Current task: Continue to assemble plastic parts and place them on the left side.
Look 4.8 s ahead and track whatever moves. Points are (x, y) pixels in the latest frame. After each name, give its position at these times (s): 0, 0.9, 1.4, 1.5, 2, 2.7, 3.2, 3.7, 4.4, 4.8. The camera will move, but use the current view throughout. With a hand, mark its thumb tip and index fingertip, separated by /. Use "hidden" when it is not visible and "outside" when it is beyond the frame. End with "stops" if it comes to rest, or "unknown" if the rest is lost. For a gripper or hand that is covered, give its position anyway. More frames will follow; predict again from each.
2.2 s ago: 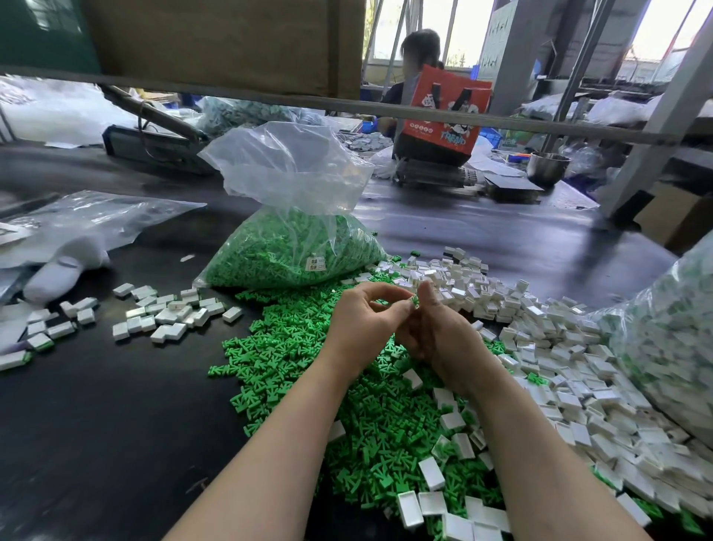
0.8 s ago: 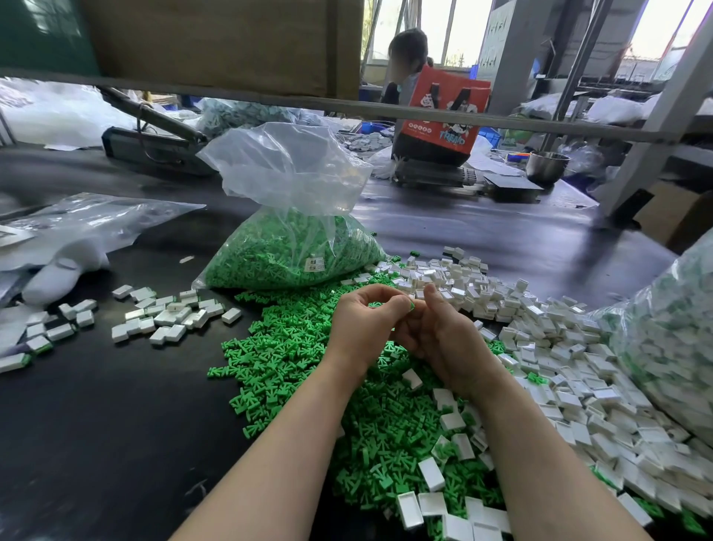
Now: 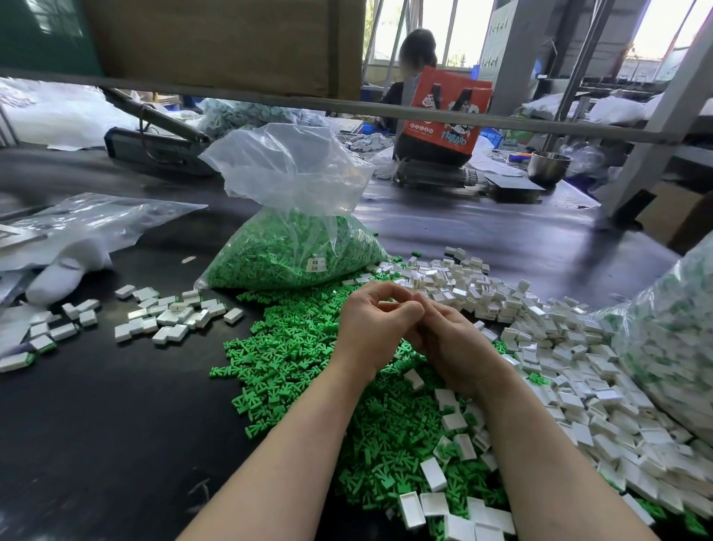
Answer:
small white plastic housing: hidden hidden hidden hidden hidden (402, 297) (393, 297) (383, 298) (402, 302) (404, 299)
left hand: (420, 309)/(423, 308) (344, 287)/(336, 281) (230, 316)/(228, 300) (248, 303)/(247, 294) (363, 301)/(358, 306) (404, 315)/(401, 297) (404, 310)/(386, 302) (388, 306)/(388, 297) (403, 308)/(402, 302) (410, 306)/(403, 302)
right hand: (412, 295)/(381, 305) (423, 283)/(400, 319) (443, 308)/(447, 307) (453, 322)/(456, 314) (466, 338)/(465, 326) (407, 294)/(404, 286) (380, 334)/(382, 328) (389, 323)/(398, 319) (413, 300)/(414, 293) (428, 290)/(427, 289)

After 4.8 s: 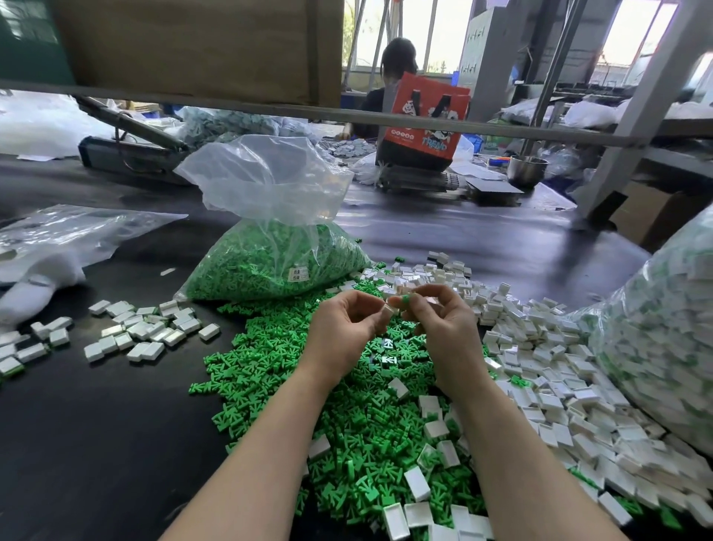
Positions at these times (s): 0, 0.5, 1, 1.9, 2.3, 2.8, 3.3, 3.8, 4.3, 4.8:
small green plastic clip: (405, 299) (397, 299) (396, 302) (389, 315) (389, 320) (389, 316) (388, 319) (387, 314) hidden hidden
left hand: (392, 313)/(386, 309) (402, 312)/(394, 311) (399, 310)/(393, 306) (383, 317)/(389, 311) (381, 322)/(389, 315) (381, 320)/(388, 312) (381, 316)/(377, 333) (383, 306)/(375, 338) (377, 312)/(380, 336) (384, 320)/(379, 346)
right hand: (410, 297)/(409, 295) (403, 296)/(402, 297) (401, 301)/(399, 300) (388, 318)/(389, 321) (387, 324)/(390, 325) (387, 320)/(388, 323) (388, 319)/(390, 330) (386, 318)/(388, 336) (389, 316)/(391, 343) (386, 326)/(391, 345)

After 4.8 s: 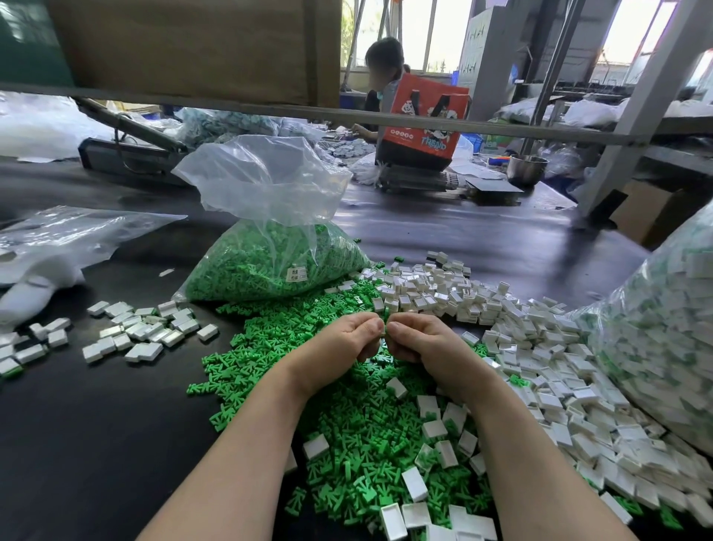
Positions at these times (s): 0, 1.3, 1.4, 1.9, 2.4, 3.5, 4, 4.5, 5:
small white plastic housing: hidden hidden (386, 317) (396, 311) (399, 311) hidden hidden (393, 314) hidden
left hand: (382, 320)/(377, 345) (385, 319)/(389, 337) (385, 318)/(389, 326) (392, 317)/(392, 304) (394, 319)/(396, 306) (396, 317)/(391, 323) (395, 315)/(391, 322) (387, 317)/(390, 316) (390, 316)/(392, 325)
right hand: (384, 326)/(389, 345) (386, 315)/(387, 339) (388, 311)/(389, 337) (404, 285)/(382, 346) (404, 290)/(384, 336) (393, 299)/(373, 342) (389, 299)/(374, 338) (402, 291)/(384, 346) (388, 302)/(386, 339)

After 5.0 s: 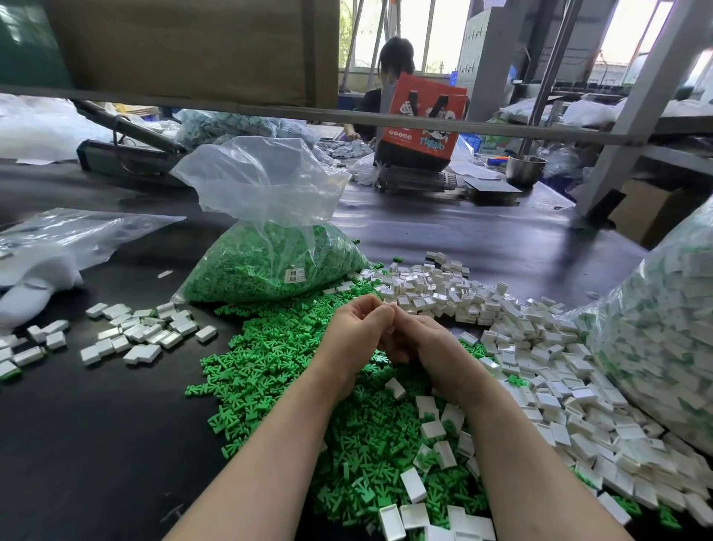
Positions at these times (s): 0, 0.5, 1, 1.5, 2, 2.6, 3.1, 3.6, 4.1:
left hand: (389, 317)/(391, 325) (389, 318)/(390, 325) (390, 317)/(392, 324) (348, 292)/(346, 300) (208, 330)/(202, 320) (328, 301)/(324, 306) (382, 333)/(382, 325) (395, 305)/(396, 292) (387, 306)/(364, 301)
right hand: (387, 303)/(384, 339) (386, 305)/(380, 344) (386, 305)/(382, 339) (401, 292)/(386, 334) (418, 303)/(420, 303) (443, 329)/(426, 304) (431, 319)/(425, 310) (388, 310)/(399, 303) (361, 344)/(364, 340)

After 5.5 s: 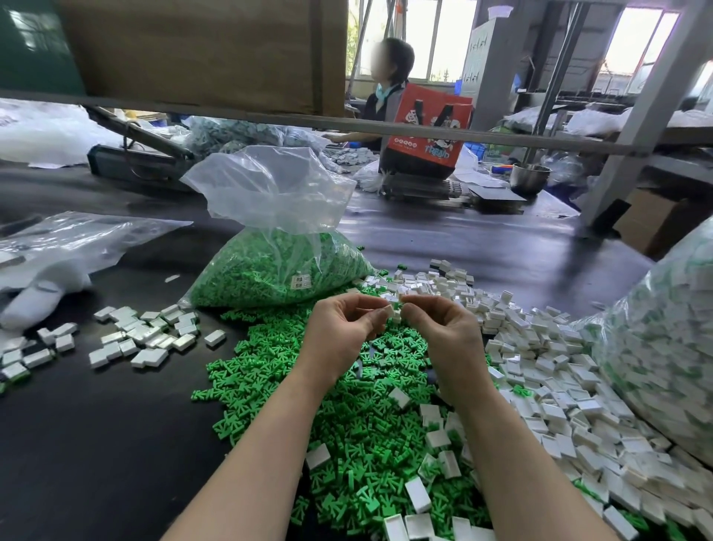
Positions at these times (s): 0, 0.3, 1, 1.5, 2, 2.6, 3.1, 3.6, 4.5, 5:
small white plastic housing: (391, 311) (390, 310) (387, 325) (388, 330) (390, 323) (400, 311) hidden hidden hidden (395, 317)
small green plastic clip: (399, 305) (396, 308) (390, 318) (390, 329) (392, 321) (402, 311) hidden hidden hidden (395, 319)
left hand: (390, 313)/(390, 307) (387, 313)/(389, 308) (383, 327)/(387, 322) (381, 332)/(387, 329) (384, 324)/(391, 319) (395, 314)/(397, 309) (395, 319)/(395, 316) (399, 323)/(400, 322) (394, 325)/(396, 328) (388, 318)/(396, 317)
right hand: (405, 309)/(403, 301) (400, 311)/(399, 304) (391, 327)/(388, 330) (388, 335)/(389, 336) (388, 329)/(389, 326) (405, 299)/(377, 322) (392, 313)/(373, 330) (393, 318)/(374, 325) (393, 317)/(374, 315) (407, 306)/(380, 326)

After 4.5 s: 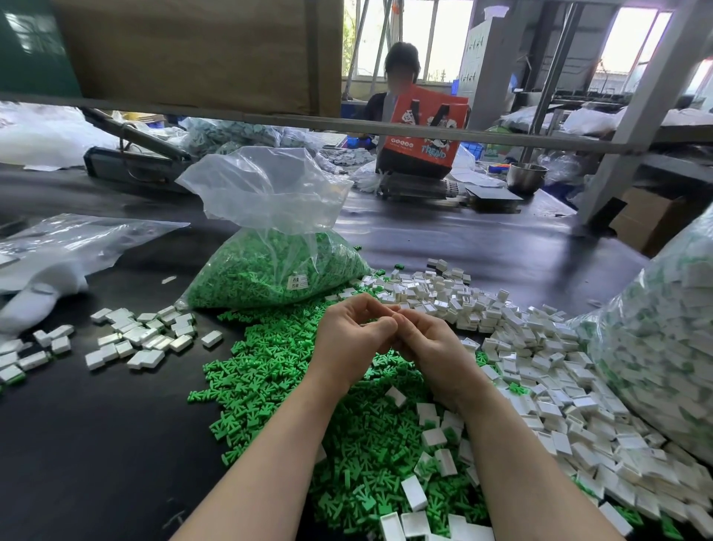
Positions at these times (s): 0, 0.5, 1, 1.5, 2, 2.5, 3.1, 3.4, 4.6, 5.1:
small green plastic clip: hidden (391, 318) (388, 312) (393, 303) hidden hidden hidden hidden hidden hidden
left hand: (390, 324)/(392, 327) (384, 317)/(392, 316) (384, 317)/(390, 313) (393, 312)/(393, 307) (239, 321)/(235, 313) (263, 308)/(260, 311) (358, 327)/(356, 328) (365, 332)/(364, 333) (381, 315)/(369, 313) (378, 328)/(368, 308)
right hand: (389, 316)/(370, 314) (403, 304)/(376, 325) (391, 320)/(374, 328) (395, 312)/(378, 323) (438, 306)/(435, 305) (449, 351)/(442, 338) (434, 340)/(421, 321) (410, 327)/(420, 325) (360, 357)/(363, 357) (393, 326)/(387, 304)

